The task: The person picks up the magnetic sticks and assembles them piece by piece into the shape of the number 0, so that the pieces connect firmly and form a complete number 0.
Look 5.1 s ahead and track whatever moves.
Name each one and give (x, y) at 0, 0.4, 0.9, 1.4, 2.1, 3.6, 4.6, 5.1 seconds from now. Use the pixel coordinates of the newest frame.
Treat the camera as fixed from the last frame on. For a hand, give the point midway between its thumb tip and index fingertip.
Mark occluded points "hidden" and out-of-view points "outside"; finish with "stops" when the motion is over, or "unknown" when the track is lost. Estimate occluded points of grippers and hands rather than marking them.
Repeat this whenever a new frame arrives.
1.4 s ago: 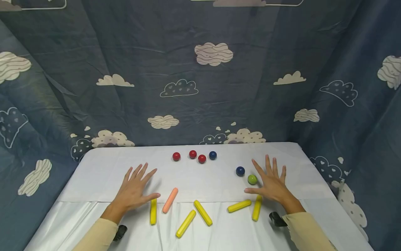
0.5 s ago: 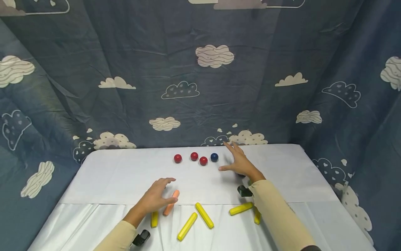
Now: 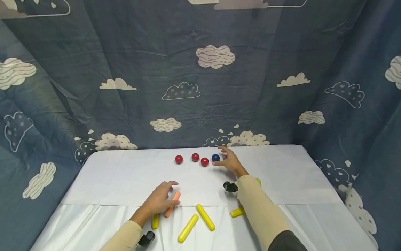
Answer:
pink magnetic stick: (172, 205) (172, 204) (173, 201) (173, 200) (186, 177) (195, 169) stops
blue magnetic ball: (216, 158) (216, 158) (216, 158) (216, 157) (216, 158) (216, 158) (211, 169) (210, 169)
left hand: (185, 192) (185, 194) (183, 198) (183, 197) (198, 175) (204, 169) stops
right hand: (221, 154) (221, 156) (220, 156) (221, 156) (221, 156) (221, 157) (215, 168) (214, 168)

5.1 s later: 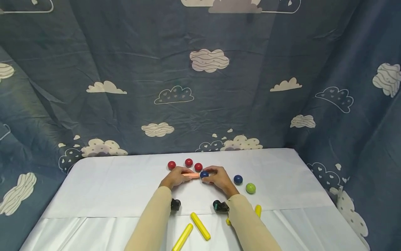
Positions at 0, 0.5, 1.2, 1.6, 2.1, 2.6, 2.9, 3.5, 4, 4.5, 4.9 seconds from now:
red magnetic ball: (172, 165) (172, 165) (172, 165) (172, 165) (172, 165) (171, 165) (171, 166) (169, 171) (170, 178) (173, 178) (174, 178)
left hand: (199, 175) (199, 176) (197, 177) (187, 172) (175, 164) (179, 165) (179, 165) (177, 170) (178, 178) (181, 178) (182, 177)

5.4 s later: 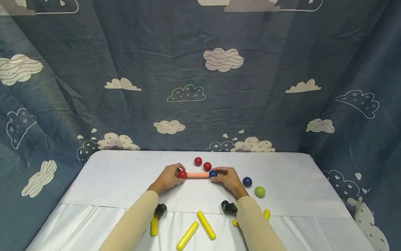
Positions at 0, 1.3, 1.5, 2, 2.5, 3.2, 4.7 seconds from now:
yellow magnetic stick: (154, 221) (154, 221) (154, 221) (154, 220) (154, 220) (169, 200) (180, 190)
left hand: (191, 175) (163, 203) (164, 206) (165, 209) (165, 210) (179, 191) (188, 183)

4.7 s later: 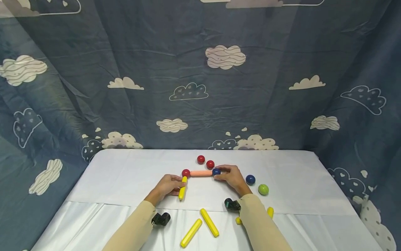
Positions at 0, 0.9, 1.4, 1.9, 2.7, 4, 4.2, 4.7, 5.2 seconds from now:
red magnetic ball: (200, 160) (200, 160) (200, 160) (200, 160) (201, 160) (195, 171) (191, 176) (180, 190) (179, 201)
left hand: (191, 181) (190, 183) (187, 179) (192, 163) (210, 159) (204, 172) (200, 176) (189, 190) (189, 201)

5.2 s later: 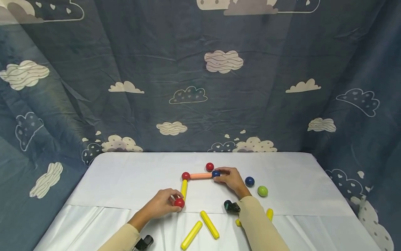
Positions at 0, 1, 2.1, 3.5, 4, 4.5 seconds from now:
yellow magnetic stick: (210, 224) (210, 224) (210, 224) (210, 224) (211, 224) (192, 219)
right hand: (220, 174) (220, 174) (221, 174) (212, 208) (210, 214) (197, 209)

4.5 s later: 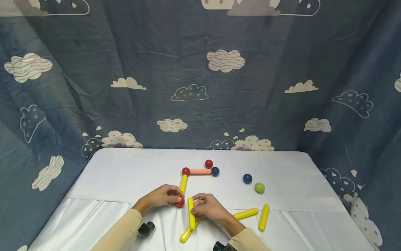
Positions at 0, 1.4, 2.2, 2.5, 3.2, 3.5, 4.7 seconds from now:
red magnetic ball: (209, 164) (209, 164) (209, 164) (209, 164) (208, 163) (207, 163) (170, 219)
yellow magnetic stick: (192, 213) (176, 220) (175, 216) stops
right hand: (196, 204) (184, 216) (211, 171) (215, 160) (212, 162) (210, 161) (174, 218)

